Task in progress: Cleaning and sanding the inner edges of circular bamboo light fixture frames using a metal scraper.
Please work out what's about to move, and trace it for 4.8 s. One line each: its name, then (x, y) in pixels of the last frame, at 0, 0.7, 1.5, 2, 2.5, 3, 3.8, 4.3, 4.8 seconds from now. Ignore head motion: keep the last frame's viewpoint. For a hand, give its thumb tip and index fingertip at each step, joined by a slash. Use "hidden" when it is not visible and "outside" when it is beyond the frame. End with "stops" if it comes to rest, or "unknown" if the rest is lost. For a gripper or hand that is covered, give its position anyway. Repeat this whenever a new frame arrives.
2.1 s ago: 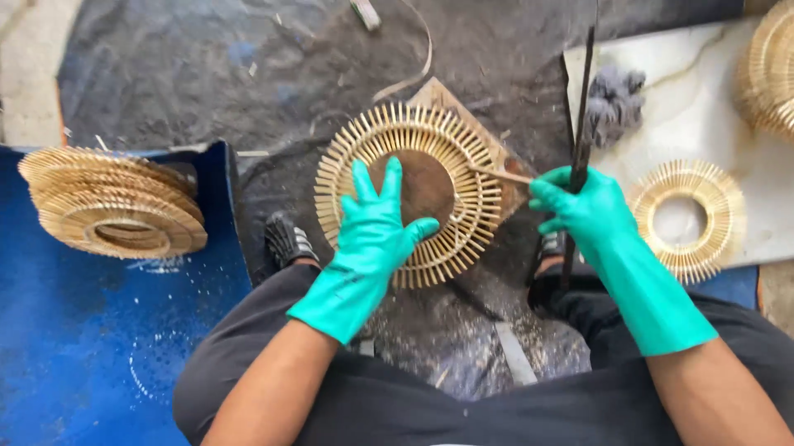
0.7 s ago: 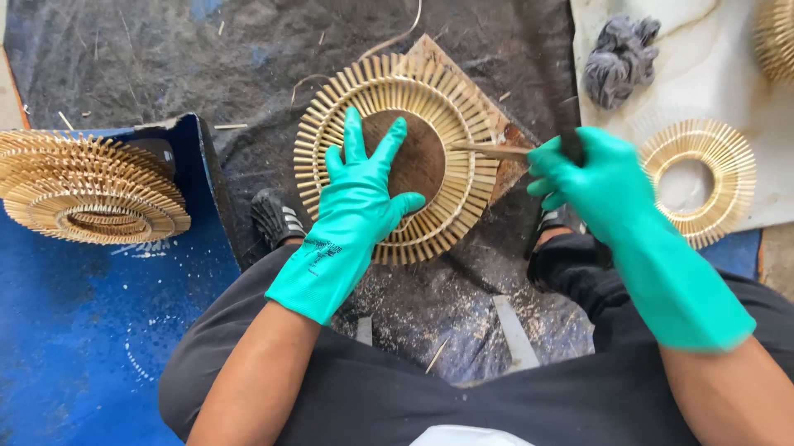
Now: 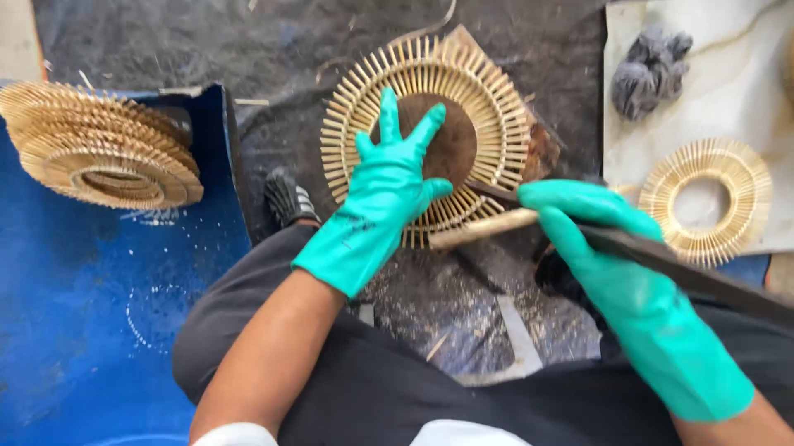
spoked circular bamboo frame: (426, 142) (436, 145) (433, 140) (437, 147) (442, 147) (440, 148) (443, 154) (439, 147) (439, 154)
long dark metal scraper: (645, 251) (626, 113) (658, 234) (665, 233) (653, 136) (654, 125) (553, 317) (568, 312) (620, 159)
flat bamboo stick: (527, 217) (576, 167) (536, 212) (548, 213) (588, 176) (579, 173) (522, 302) (535, 304) (580, 181)
left hand: (442, 195)/(439, 112) (450, 204)/(443, 116) (449, 198)/(455, 118) (439, 206)/(462, 135) (449, 204)/(453, 125) (448, 205)/(450, 127) (450, 205)/(453, 129) (449, 198)/(450, 121) (449, 204)/(442, 122)
right hand: (542, 214)/(536, 190) (557, 162)/(571, 172) (543, 208)/(548, 193) (553, 210)/(554, 191) (575, 171)/(586, 183) (577, 169)/(587, 186) (552, 279)/(548, 247) (562, 279)/(553, 245) (570, 174)/(602, 164)

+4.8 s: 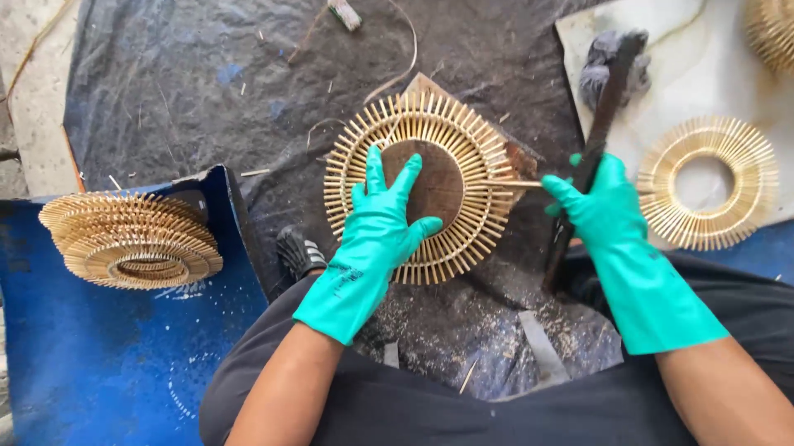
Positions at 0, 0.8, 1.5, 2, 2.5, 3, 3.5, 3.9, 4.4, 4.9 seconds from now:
spoked circular bamboo frame: (418, 187) (420, 192) (417, 188) (416, 190) (410, 189) (412, 192) (414, 198) (409, 193) stops
long dark metal scraper: (593, 159) (601, 197) (559, 186) (563, 177) (612, 277) (622, 278) (657, 231) (567, 158) (647, 130) (559, 159)
flat bamboo stick: (561, 186) (554, 229) (545, 201) (551, 195) (519, 251) (520, 250) (531, 230) (542, 197) (541, 185) (535, 200)
left hand: (437, 231)/(415, 158) (440, 232)/(417, 163) (430, 239)/(420, 163) (429, 242)/(427, 170) (432, 237)/(427, 166) (422, 245)/(432, 175) (410, 235)/(437, 196) (424, 246)/(427, 170) (432, 235)/(410, 158) (428, 243)/(422, 162)
right hand: (548, 181)/(578, 166) (555, 226)/(591, 187) (530, 195)/(553, 185) (537, 189)/(558, 180) (534, 252)/(529, 234) (524, 246)/(522, 230) (535, 228)/(535, 212) (521, 191)/(543, 194) (543, 186)/(552, 190) (515, 189)/(537, 195)

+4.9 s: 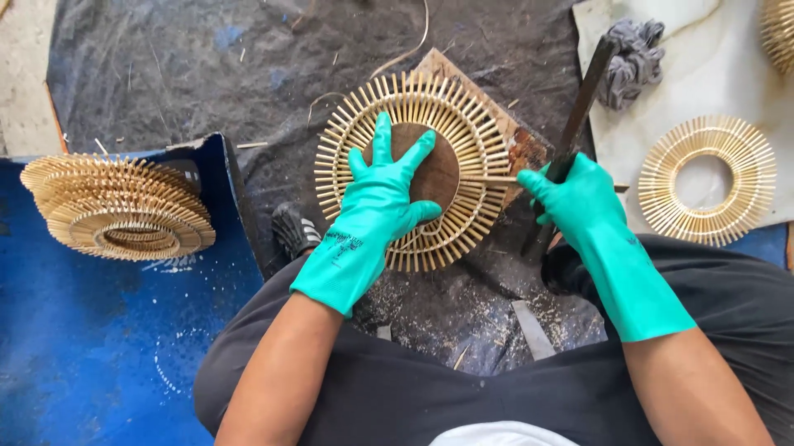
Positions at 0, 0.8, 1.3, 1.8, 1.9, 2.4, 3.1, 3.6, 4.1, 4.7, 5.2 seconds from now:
long dark metal scraper: (568, 142) (640, 166) (581, 133) (582, 290) (561, 293) (541, 292) (579, 123) (599, 121) (566, 128) (580, 114) (559, 121)
flat bamboo stick: (542, 183) (540, 179) (546, 172) (538, 260) (531, 263) (515, 281) (549, 156) (554, 128) (553, 155) (568, 142) (555, 150)
left hand: (433, 223)/(431, 140) (429, 222)/(438, 151) (436, 228)/(434, 149) (440, 219)/(428, 144) (440, 219)/(430, 142) (439, 221)/(429, 142) (438, 223)/(426, 141) (438, 211)/(407, 141) (436, 212)/(406, 142) (431, 211)/(420, 141) (437, 219)/(422, 139)
right hand: (523, 171)/(543, 178) (554, 180)/(556, 173) (526, 166)/(543, 171) (563, 248)/(547, 229) (556, 260)/(537, 241) (523, 256)/(512, 235) (537, 154)/(602, 89) (570, 122)/(588, 118) (539, 153)/(571, 144) (547, 138)/(570, 132) (535, 148)/(563, 123)

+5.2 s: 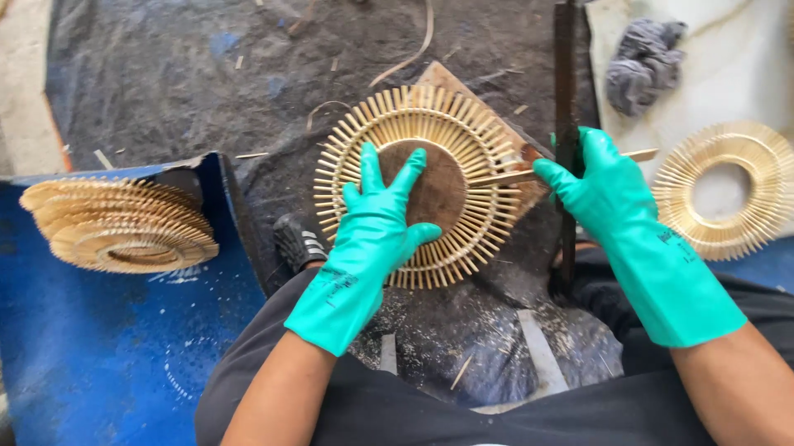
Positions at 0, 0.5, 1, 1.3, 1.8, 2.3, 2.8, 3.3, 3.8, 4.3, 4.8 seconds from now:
long dark metal scraper: (566, 139) (574, 308) (563, 316) (685, 146) (575, 128) (575, 137) (575, 137) (533, 348) (535, 343) (536, 333) (659, 168)
flat bamboo stick: (561, 168) (543, 294) (526, 307) (587, 184) (554, 169) (563, 171) (561, 170) (506, 325) (508, 335) (510, 323) (583, 198)
left hand: (435, 238)/(420, 156) (435, 234)/(418, 154) (429, 238)/(424, 157) (428, 231)/(432, 169) (432, 242)/(427, 161) (424, 245)/(435, 170) (437, 240)/(433, 161) (455, 210)/(400, 144) (447, 221)/(411, 144) (431, 239)/(441, 164) (442, 226)/(415, 156)
right hand: (540, 167)/(571, 140) (554, 277)/(552, 248) (544, 278)/(541, 247) (619, 182)/(625, 152) (537, 169)/(560, 157) (538, 174)/(563, 161) (540, 168)/(565, 159) (534, 325)/(535, 284) (522, 313)/(520, 275) (526, 300)/(525, 263) (599, 206)/(623, 179)

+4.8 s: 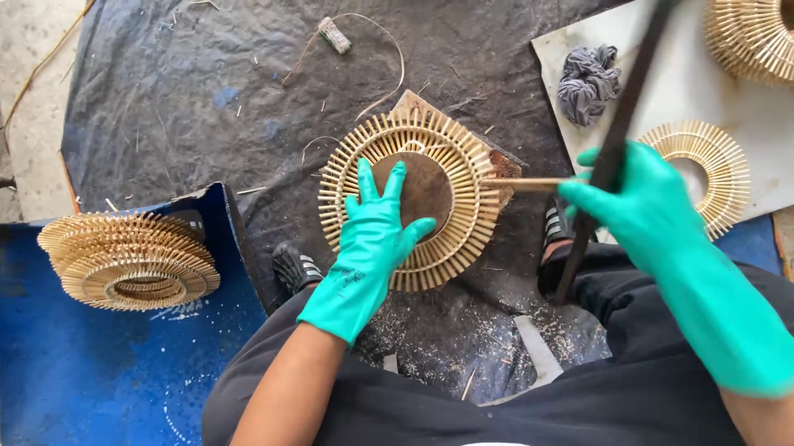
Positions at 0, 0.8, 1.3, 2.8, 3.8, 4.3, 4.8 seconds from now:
spoked circular bamboo frame: (409, 199) (410, 197) (406, 197) (405, 196) (406, 198) (405, 192) (432, 215)
long dark metal scraper: (613, 149) (551, 141) (532, 159) (556, 141) (557, 140) (559, 129) (461, 116)
flat bamboo stick: (552, 185) (544, 162) (531, 176) (536, 172) (540, 168) (521, 155) hidden
left hand: (430, 227)/(399, 165) (419, 242)/(416, 175) (422, 241)/(420, 176) (426, 244)/(413, 177) (425, 243)/(412, 172) (424, 236)/(407, 165) (396, 203)/(359, 173)
right hand: (567, 189)/(586, 164) (527, 171)/(543, 154) (516, 184)/(531, 163) (524, 171)/(539, 167) (523, 170)/(539, 168) (525, 160)/(541, 160) (517, 183)/(514, 191)

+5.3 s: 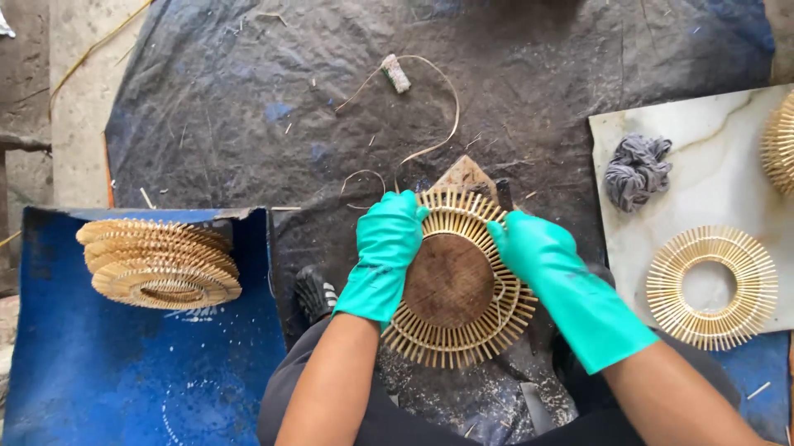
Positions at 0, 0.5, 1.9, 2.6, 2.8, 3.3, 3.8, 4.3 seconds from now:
spoked circular bamboo frame: (449, 278) (450, 272) (458, 267) (459, 260) (460, 264) (458, 258) (454, 244) (451, 244)
left hand: (425, 210)/(408, 209) (436, 225)/(417, 212) (438, 259)/(410, 203) (440, 266)/(401, 200) (437, 275)/(395, 209) (435, 279)/(391, 205) (436, 265)/(387, 199) (424, 261)/(361, 200)
right hand: (492, 226)/(514, 234) (466, 214)/(484, 216) (466, 206)/(497, 212) (481, 205)/(512, 206) (493, 190)/(518, 194) (488, 193)/(514, 192) (495, 195)/(523, 207) (508, 229)/(536, 233)

